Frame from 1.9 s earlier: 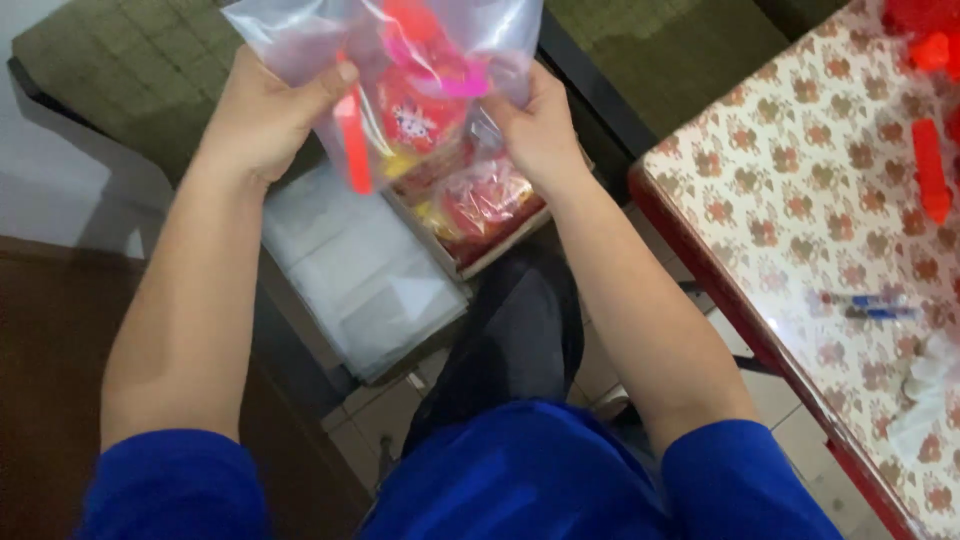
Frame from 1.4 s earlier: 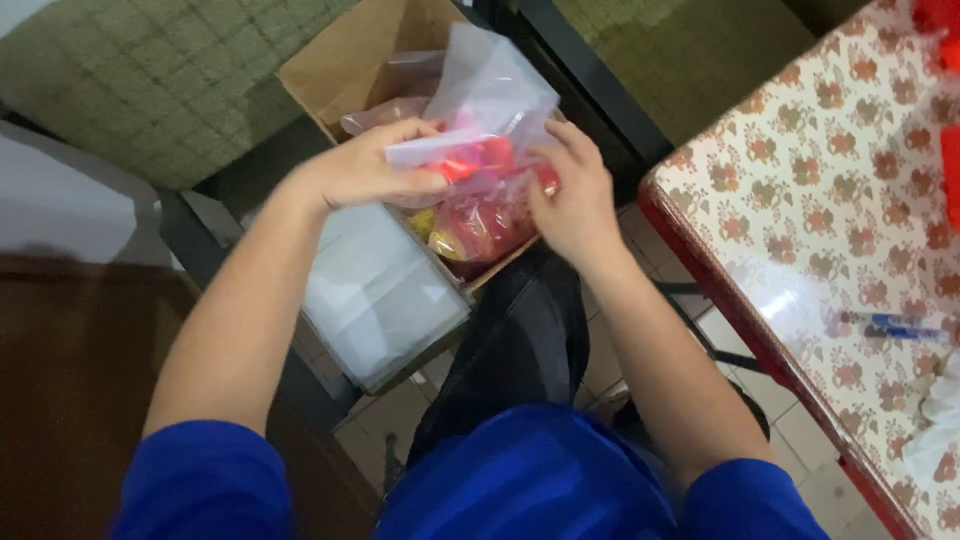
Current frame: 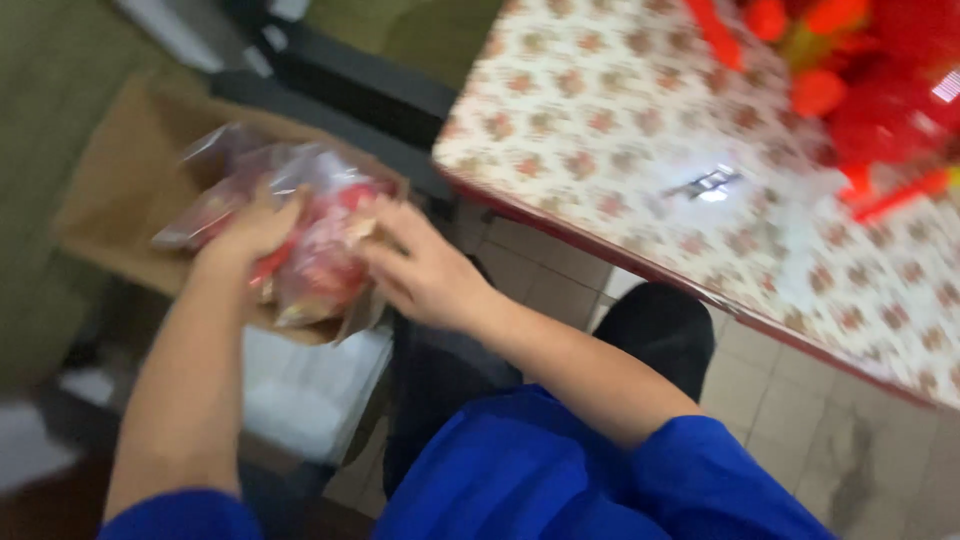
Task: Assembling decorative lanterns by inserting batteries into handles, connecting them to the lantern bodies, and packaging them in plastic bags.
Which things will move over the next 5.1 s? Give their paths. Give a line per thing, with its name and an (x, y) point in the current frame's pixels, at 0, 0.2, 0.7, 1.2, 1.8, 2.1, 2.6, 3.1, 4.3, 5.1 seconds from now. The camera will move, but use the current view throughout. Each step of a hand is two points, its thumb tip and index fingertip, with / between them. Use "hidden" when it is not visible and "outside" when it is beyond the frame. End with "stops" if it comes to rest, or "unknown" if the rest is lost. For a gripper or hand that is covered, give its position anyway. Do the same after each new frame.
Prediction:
lantern in clear plastic bag: (262, 210) (272, 225) (259, 229) stops
red decorated lantern: hidden hidden hidden hidden hidden hidden hidden (608, 21) (653, 157) (653, 157)
orange handle tube: hidden hidden hidden hidden hidden hidden hidden (647, 81) (653, 344) (629, 355)
orange handle cap on wire: hidden hidden hidden hidden hidden hidden hidden (631, 123) (643, 311) (617, 314)
left hand: (307, 185)/(267, 179) (295, 174)/(283, 173) (306, 200)/(263, 157) (652, 186)/(647, 148) outside outside outside (548, 78)/(558, 38) (579, 285)/(573, 262) (624, 327)/(626, 304)
right hand: (369, 271)/(357, 252) (496, 318)/(474, 306) (845, 328)/(850, 313) (798, 270)/(823, 243) (795, 277)/(840, 237) (803, 271)/(849, 228) (807, 274)/(855, 237) (831, 290)/(853, 272) (659, 356)/(649, 330) (637, 353)/(625, 387)

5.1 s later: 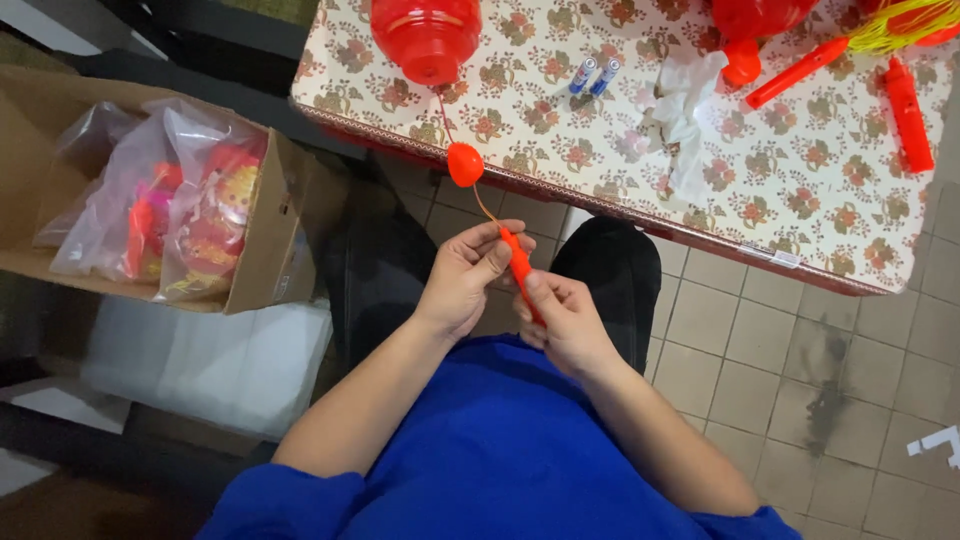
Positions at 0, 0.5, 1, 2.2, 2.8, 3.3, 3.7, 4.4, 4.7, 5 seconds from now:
orange handle tube: (523, 274) (536, 270) (538, 266) (580, 240) (582, 235) (589, 237) (584, 243) (551, 252) (542, 255) (509, 251)
orange handle cap on wire: (506, 234) (511, 230) (514, 225) (563, 148) (553, 164) stops
blue and white battery: (582, 75) (582, 75) (582, 75) (582, 75) (582, 75) (582, 75) (580, 93) (547, 244) hidden hidden
left hand: (514, 246)/(521, 225) (522, 236)/(522, 215) (528, 232)/(530, 211) (566, 160)/(555, 153) (537, 173)/(527, 163) (592, 95)/(607, 33) (594, 109)/(601, 85) (561, 265)/(562, 200) (548, 295)/(533, 207) (499, 272)/(505, 219)
right hand: (529, 270)/(522, 308) (523, 278)/(526, 271) (522, 284)/(536, 267) (574, 244)/(570, 227) (577, 239)/(570, 224) (585, 247)/(580, 224) (576, 254)/(579, 229) (532, 266)/(540, 235) (525, 268)/(537, 238) (495, 277)/(506, 227)

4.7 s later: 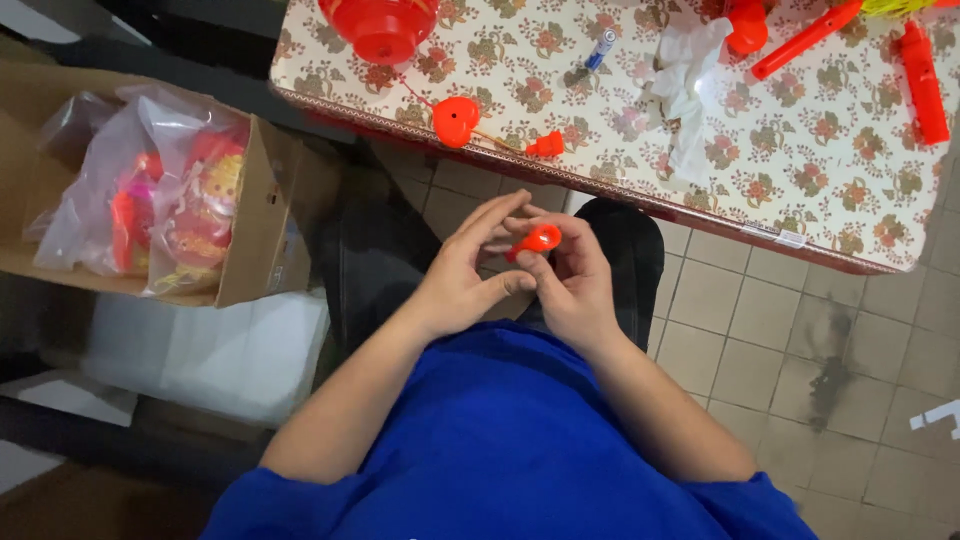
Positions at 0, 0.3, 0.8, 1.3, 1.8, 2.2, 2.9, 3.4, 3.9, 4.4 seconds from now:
orange handle tube: (535, 241) (501, 239) (468, 266) (471, 268) (480, 277) (484, 281) (539, 234) (586, 222) (548, 236) (531, 240)
orange handle cap on wire: (546, 145) (546, 145) (546, 145) (546, 145) (546, 145) (546, 145) (546, 145) (549, 169) (522, 197) (511, 204)
blue and white battery: (600, 51) (600, 51) (609, 48) (529, 267) (519, 267) (515, 278) (551, 218) (578, 194) (531, 210) hidden
left hand: (542, 283)/(526, 192) (491, 260)/(497, 205) (471, 274)/(476, 253) (475, 283)/(495, 248) (486, 290)/(502, 250) (488, 292)/(505, 262) (540, 251)/(539, 212) (544, 171)/(550, 151) (515, 192)/(528, 172) (502, 199)/(512, 185)
right hand: (518, 256)/(530, 224) (487, 265)/(497, 214) (590, 47)/(592, 51) (515, 275)/(505, 259) (506, 283)/(481, 240) (506, 283)/(479, 228) (524, 268)/(514, 248) (585, 242)/(580, 216) (548, 252)/(544, 226) (530, 256)/(527, 231)

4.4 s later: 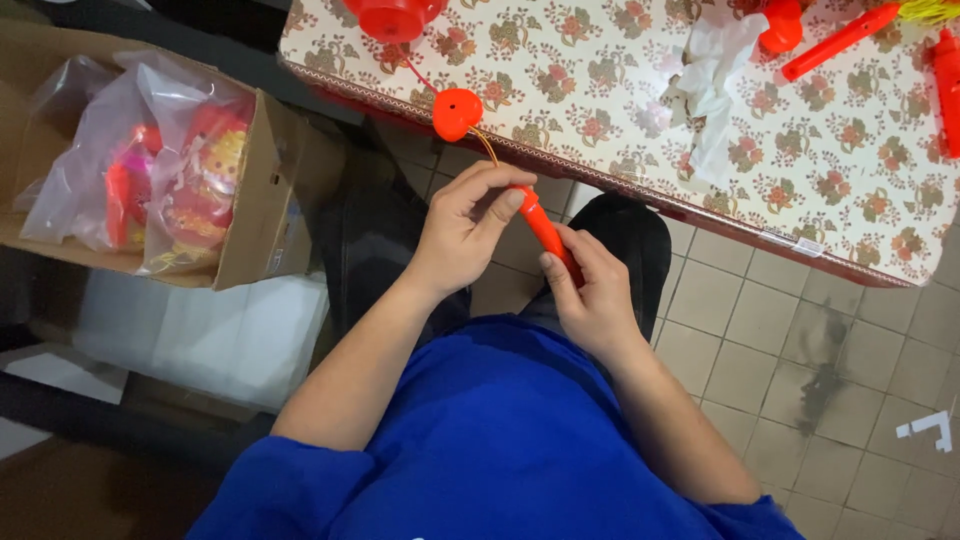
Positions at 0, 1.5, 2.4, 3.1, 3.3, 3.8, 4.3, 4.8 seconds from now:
orange handle tube: (547, 237) (526, 237) (520, 237) (525, 257) (520, 240) (525, 255) (531, 244) (526, 245)
orange handle cap on wire: (526, 198) (511, 199) (503, 200) (505, 207) (503, 206) (508, 205) (514, 198) (515, 201)
left hand: (521, 193)/(532, 180) (503, 196)/(520, 182) (498, 202)/(517, 186) (502, 211)/(519, 195) (507, 210)/(518, 194) (507, 204)/(523, 194) (524, 206)/(533, 187) (511, 202)/(534, 195)
right hand: (545, 253)/(543, 227) (531, 257)/(511, 251) (530, 256)/(520, 257) (544, 242)/(505, 266) (530, 254)/(508, 269) (535, 250)/(504, 244) (518, 255)/(513, 240) (535, 246)/(507, 257)

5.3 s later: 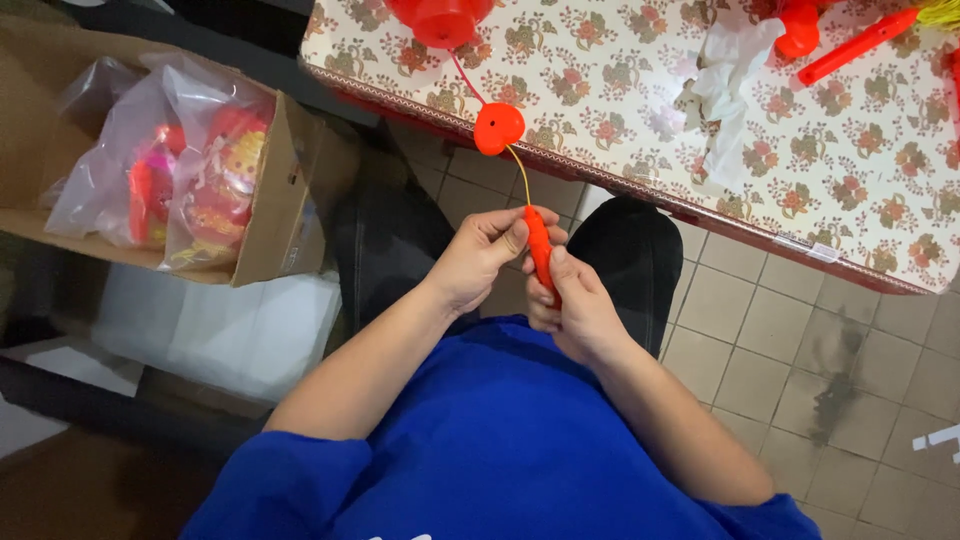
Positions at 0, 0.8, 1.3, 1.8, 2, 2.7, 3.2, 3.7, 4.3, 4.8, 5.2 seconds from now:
red decorated lantern: (439, 17) (374, 47) (340, 53) (343, 160) (342, 171) outside outside stops
orange handle tube: (542, 261) (561, 329) (551, 316) (556, 318) (551, 328) (582, 296) (581, 268) (579, 250) (568, 249) stops
orange handle cap on wire: (533, 218) (539, 307) (535, 289) (540, 295) (535, 306) (570, 258) (568, 214) (564, 208) (552, 209) (551, 198) (555, 207)
left hand: (530, 219)/(556, 213) (338, 87)/(450, 49) (309, 123)/(425, 64) (347, 201)/(429, 136) (344, 196)/(415, 136) (421, 30)/(499, 32) (556, 201)/(572, 185) (567, 212)/(580, 199) (557, 209)/(569, 204) (565, 197)/(573, 192) (564, 204)/(580, 200)
right hand: (558, 246)/(524, 270) (564, 317)/(535, 338) (554, 303)/(530, 322) (558, 305)/(539, 326) (555, 317)/(531, 334) (596, 275)/(554, 290) (590, 249)/(554, 259) (583, 239)/(574, 273) (583, 226)/(576, 275) (573, 233)/(551, 267) (588, 232)/(552, 262)

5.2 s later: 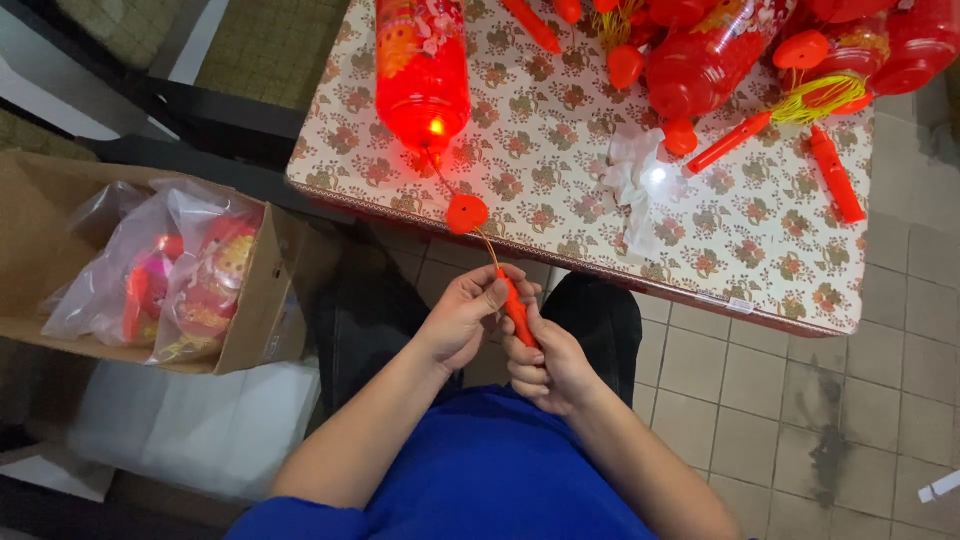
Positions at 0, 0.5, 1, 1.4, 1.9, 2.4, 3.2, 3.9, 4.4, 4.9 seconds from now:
red decorated lantern: (422, 63) (422, 63) (422, 63) (422, 63) (422, 63) (422, 63) (384, 153) (252, 237) (269, 239) (283, 253)
orange handle tube: (519, 321) (526, 336) (527, 336) (527, 337) (527, 340) (532, 377) (537, 407) (517, 392) stops
orange handle cap on wire: (502, 280) (508, 286) (513, 289) (512, 289) (512, 292) (510, 339) (510, 398) (489, 363) stops
left hand: (508, 277)/(523, 273) (515, 283)/(530, 272) (510, 291)/(520, 273) (510, 293)/(518, 277) (483, 278)/(502, 252) (418, 233)/(492, 230) (344, 184)/(407, 159) (263, 257)/(322, 221) (286, 278)/(348, 220) (300, 303)/(351, 241)
right hand: (533, 300)/(505, 328) (534, 309)/(498, 314) (532, 315)/(502, 304) (531, 317)/(502, 307) (531, 323)/(501, 311) (535, 353)/(499, 362) (535, 393)/(505, 416) (510, 370)/(488, 380) (509, 371)/(492, 378) (500, 375)/(483, 384)

